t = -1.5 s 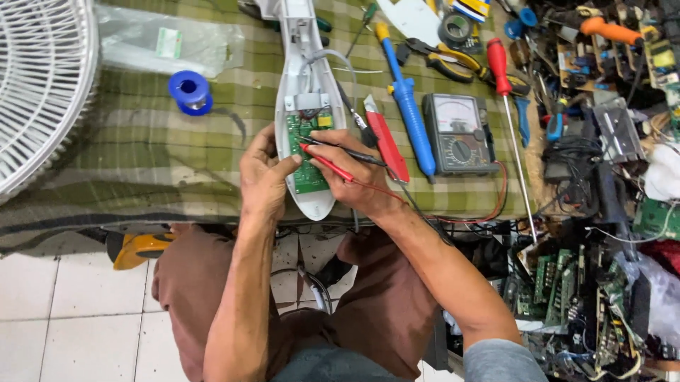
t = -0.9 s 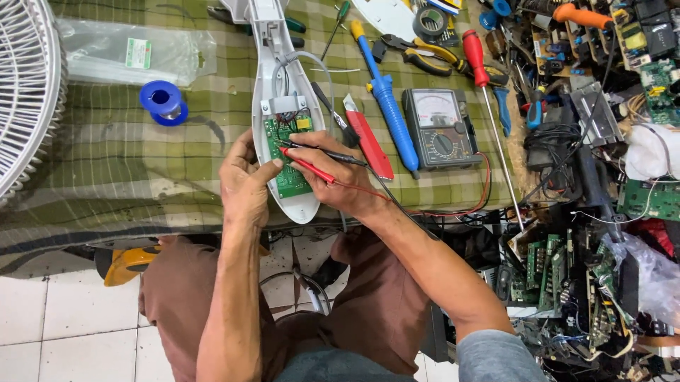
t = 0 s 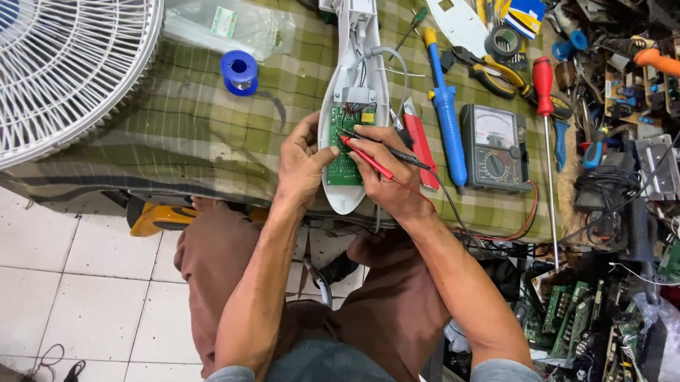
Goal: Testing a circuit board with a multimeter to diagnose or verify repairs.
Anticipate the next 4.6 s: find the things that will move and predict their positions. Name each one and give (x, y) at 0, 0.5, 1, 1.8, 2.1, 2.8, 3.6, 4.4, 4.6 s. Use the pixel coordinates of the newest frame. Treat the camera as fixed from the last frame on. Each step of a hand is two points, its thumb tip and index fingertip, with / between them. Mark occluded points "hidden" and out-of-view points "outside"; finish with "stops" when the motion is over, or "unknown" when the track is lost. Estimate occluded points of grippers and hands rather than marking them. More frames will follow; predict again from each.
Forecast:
red and black multimeter probes: (381, 156) (379, 156) (381, 157) (380, 165) (377, 163) (377, 163) (376, 173) stops
left hand: (340, 151)/(326, 108) (339, 150)/(325, 109) (338, 153)/(325, 111) (341, 151)/(326, 109) (340, 150)/(324, 110) (336, 167)/(319, 121) stops
right hand: (351, 151)/(350, 141) (350, 150)/(348, 142) (351, 151)/(350, 144) (350, 162)/(347, 152) (346, 161)/(345, 154) (344, 161)/(344, 153) (346, 171)/(343, 164) stops

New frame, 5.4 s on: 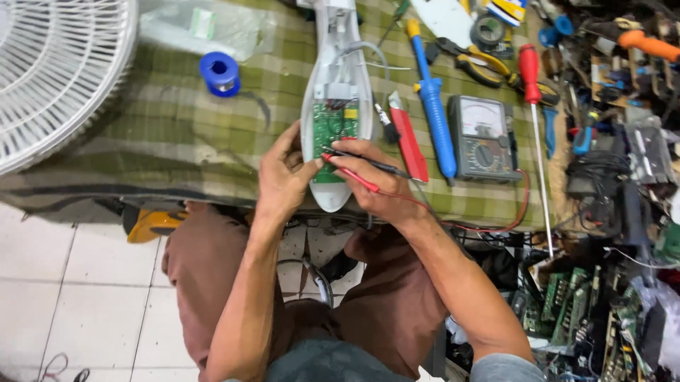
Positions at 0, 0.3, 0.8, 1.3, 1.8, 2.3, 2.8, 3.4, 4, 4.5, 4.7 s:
red and black multimeter probes: (362, 170) (366, 169) (364, 175) (360, 177) (360, 176) (360, 185) (359, 186) (364, 187) (363, 184) (396, 131) (394, 124)
left hand: (323, 164)/(300, 120) (325, 164)/(303, 118) (325, 170)/(305, 122) (325, 169)/(304, 121) (319, 179)/(300, 128) (318, 181)/(300, 128) (318, 178)/(303, 130) (313, 174)/(301, 133) stops
right hand: (332, 171)/(329, 162) (336, 172)/(332, 163) (335, 177)/(331, 169) (331, 176)/(327, 170) (331, 179)/(327, 172) (332, 185)/(328, 179) (331, 186)/(329, 182) (331, 186)/(328, 180) (336, 188)/(333, 181) (373, 125)/(371, 110) (352, 120)/(371, 95)

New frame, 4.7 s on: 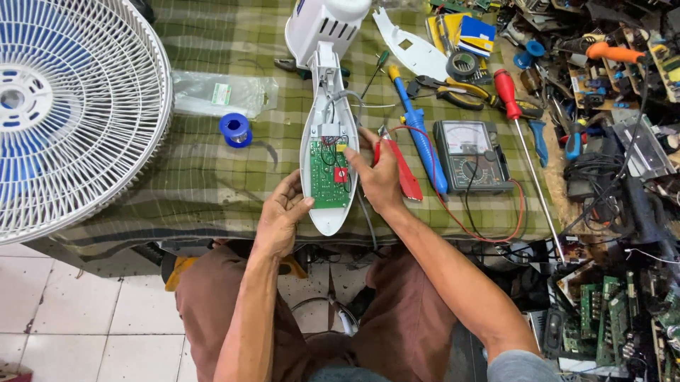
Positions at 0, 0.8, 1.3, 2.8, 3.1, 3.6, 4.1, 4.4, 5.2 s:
white fan body with green circuit board: (330, 135) (311, 135) (313, 138) (312, 139) (310, 142) (313, 149) (317, 142) stops
red and black multimeter probes: (378, 150) (349, 149) (359, 151) (401, 174) (394, 176) (388, 184) (393, 180) (360, 142) (354, 145)
left hand: (314, 201)/(301, 169) (290, 65)/(317, 82) (295, 77)/(298, 73) (300, 76)/(318, 95) (297, 84)/(319, 94) (304, 90)/(320, 107) (307, 82)/(319, 108) (305, 82)/(320, 109) (313, 301)/(309, 298)
right hand: (341, 150)/(358, 129) (324, 160)/(328, 124) (329, 161)/(341, 124) (381, 177)/(378, 167) (369, 178)/(370, 166) (367, 184)/(369, 172) (369, 179)/(369, 172) (350, 140)/(335, 137) (340, 146)/(334, 125)

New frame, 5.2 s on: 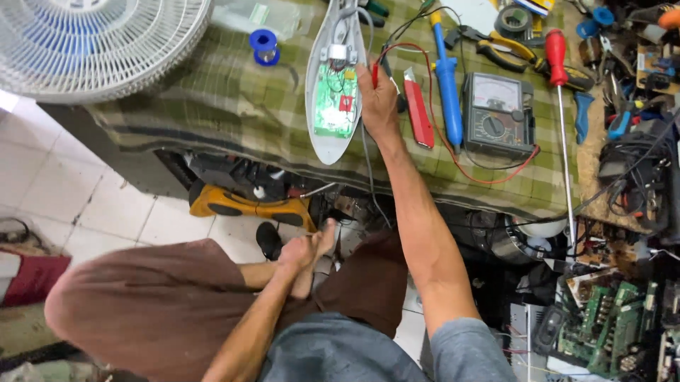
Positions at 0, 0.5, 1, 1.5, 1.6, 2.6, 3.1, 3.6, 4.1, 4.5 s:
red and black multimeter probes: (376, 74) (371, 72) (373, 74) (376, 75) (376, 72) (483, 188) (391, 276) (441, 221) (395, 131) (369, 104)
left hand: (315, 242)/(312, 240) (345, 276)/(343, 274) (233, 271)/(234, 255) (256, 92)/(263, 79) (298, 34)/(311, 29) (326, 56)/(333, 42) (322, 52)/(338, 42) (323, 52)/(335, 40) (327, 55)/(330, 34) (327, 53)/(330, 32)
right hand: (360, 70)/(360, 53) (352, 65)/(346, 49) (355, 71)/(357, 55) (359, 76)/(360, 59) (360, 76)/(361, 59) (460, 173)/(471, 160) (389, 283)/(369, 288) (418, 226)/(416, 214) (375, 130)/(376, 118) (349, 101)/(348, 88)

